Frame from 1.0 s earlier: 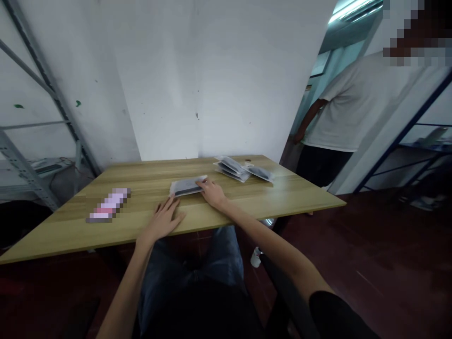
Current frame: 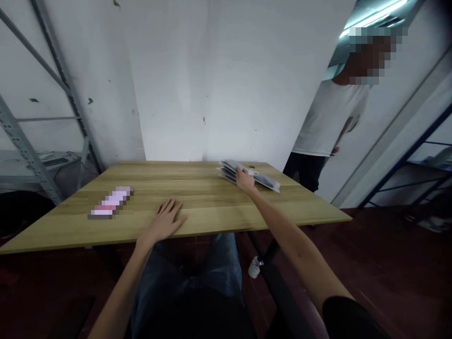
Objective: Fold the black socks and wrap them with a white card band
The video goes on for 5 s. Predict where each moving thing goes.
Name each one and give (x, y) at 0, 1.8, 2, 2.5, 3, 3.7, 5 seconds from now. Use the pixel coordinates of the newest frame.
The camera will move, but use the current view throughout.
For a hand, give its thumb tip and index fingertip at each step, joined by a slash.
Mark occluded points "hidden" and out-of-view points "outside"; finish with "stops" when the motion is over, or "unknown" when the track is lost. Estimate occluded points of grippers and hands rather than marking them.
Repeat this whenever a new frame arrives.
frosted plastic bag: (234, 167) (261, 180) stops
frosted plastic bag: (266, 182) (284, 201) (283, 202) (221, 197) (190, 201) (191, 202) (187, 205)
right hand: (236, 174)/(237, 168) (271, 200)/(273, 194) (274, 203)/(272, 193) (225, 199)/(211, 188) (184, 216)/(178, 210) (219, 199)/(219, 201) (202, 203)/(197, 196)

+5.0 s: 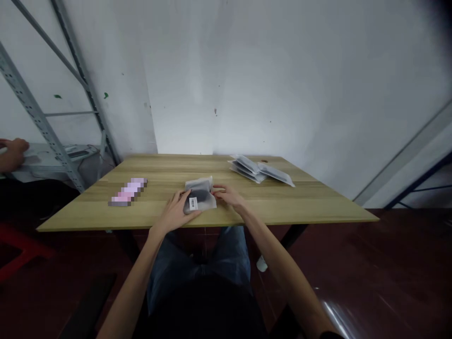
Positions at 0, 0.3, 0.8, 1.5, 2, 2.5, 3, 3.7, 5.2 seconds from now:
frosted plastic bag: (200, 195) (200, 195) (201, 196) (182, 183) (201, 197) (201, 201) (207, 187) (203, 190) (209, 193)
black sock-like fabric piece: hidden hidden hidden (216, 191) (186, 187) stops
left hand: (200, 210)/(192, 189) (200, 212)/(193, 190) (201, 215)/(196, 190) (185, 197)/(187, 186) (184, 206)/(193, 208) (181, 205)/(186, 204) (189, 199)/(191, 190) (194, 207)/(199, 208) (200, 212)/(207, 212)
right hand: (213, 195)/(209, 188) (214, 195)/(209, 188) (203, 190)/(205, 185) (226, 190)/(230, 192) (221, 191)/(220, 187) (223, 194)/(223, 191) (228, 192)/(222, 191) (202, 210)/(196, 206) (206, 212)/(209, 213)

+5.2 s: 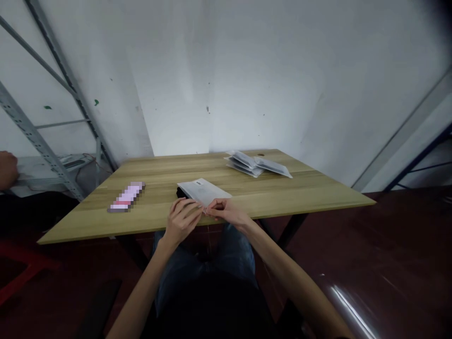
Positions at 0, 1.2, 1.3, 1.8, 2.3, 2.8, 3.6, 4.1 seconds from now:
frosted plastic bag: (203, 193) (261, 189) (265, 188) (293, 193) stops
black sock-like fabric piece: (181, 193) (194, 193) (194, 194) (193, 194) (208, 194) (200, 194) (197, 193) (201, 196)
left hand: (199, 212)/(205, 211) (185, 205)/(187, 194) (185, 206)/(187, 194) (188, 205)/(188, 191) (205, 192)/(207, 189) (191, 183)/(188, 175) (175, 165)/(172, 163) (199, 182)/(197, 187)

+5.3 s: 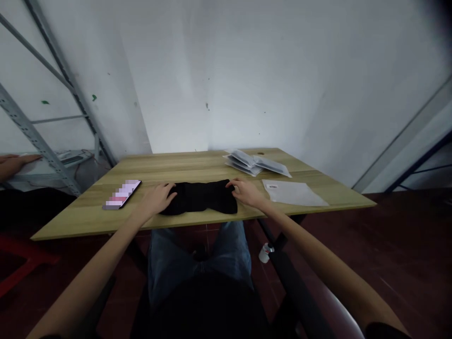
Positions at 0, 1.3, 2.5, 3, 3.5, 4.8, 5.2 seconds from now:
frosted plastic bag: (272, 167) (272, 167) (272, 167) (272, 167) (265, 165) (201, 185) (195, 185)
black sock-like fabric piece: (201, 197) (196, 195) (194, 191) (188, 202) stops
left hand: (174, 195)/(174, 188) (195, 196)/(192, 192) (180, 181)/(179, 176) (191, 192)/(189, 184) (200, 200)/(198, 182) (194, 193)/(200, 186) (208, 193)/(210, 187)
right hand: (234, 192)/(226, 187) (214, 189)/(211, 184) (204, 179)/(209, 174) (258, 164)/(263, 152) (273, 169)/(274, 165) (227, 192)/(223, 186) (220, 187)/(212, 181)

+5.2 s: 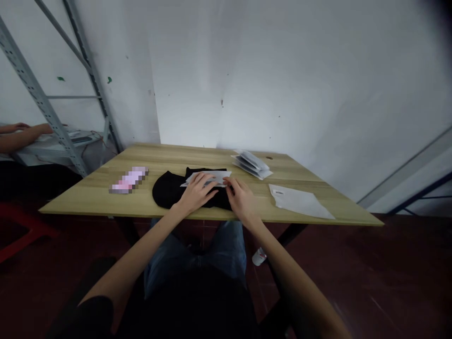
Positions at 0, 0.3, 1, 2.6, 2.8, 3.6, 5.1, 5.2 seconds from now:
frosted plastic bag: (210, 179) (207, 181) (218, 172) (191, 166) (180, 159) (201, 172) (291, 195) (292, 195)
black sock-like fabric piece: hidden hidden (219, 174) (231, 167) (212, 177) (209, 191) (211, 183) (211, 184)
left hand: (216, 189)/(219, 183) (215, 191)/(218, 190) (199, 175)/(200, 175) (171, 168)/(170, 168) (163, 167)/(160, 165) (202, 181)/(202, 185) (211, 196)/(210, 187) (211, 197)/(211, 188)
right hand: (229, 185)/(221, 178) (225, 190)/(219, 187) (247, 168)/(247, 167) (243, 160)/(241, 166) (226, 171)/(225, 171) (206, 183)/(205, 181) (309, 200)/(295, 191) (307, 204)/(294, 193)

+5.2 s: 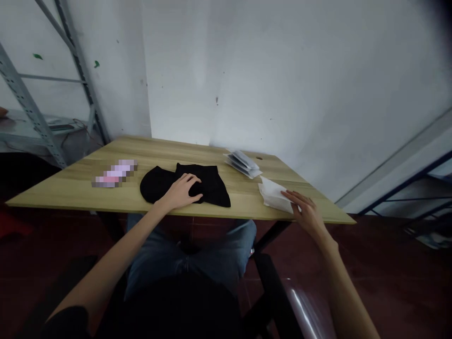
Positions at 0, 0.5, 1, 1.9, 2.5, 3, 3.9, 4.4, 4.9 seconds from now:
black sock-like fabric piece: (202, 181) (201, 184) (203, 182) (198, 177) (189, 168) (186, 181) (214, 146) (209, 125) (193, 164)
left hand: (201, 194)/(201, 185) (200, 191)/(202, 184) (203, 190)/(202, 182) (186, 179)/(184, 166) (179, 164)/(177, 155) (172, 178)/(171, 162) (224, 119)/(224, 116) (196, 85)/(195, 84) (152, 152)/(153, 149)
right hand: (292, 203)/(280, 193) (280, 197)/(276, 190) (211, 181)/(215, 184) (206, 183)/(211, 181) (212, 177)/(214, 168) (198, 194)/(199, 182) (203, 172)/(210, 164) (231, 166)/(225, 168) (231, 153)/(230, 153)

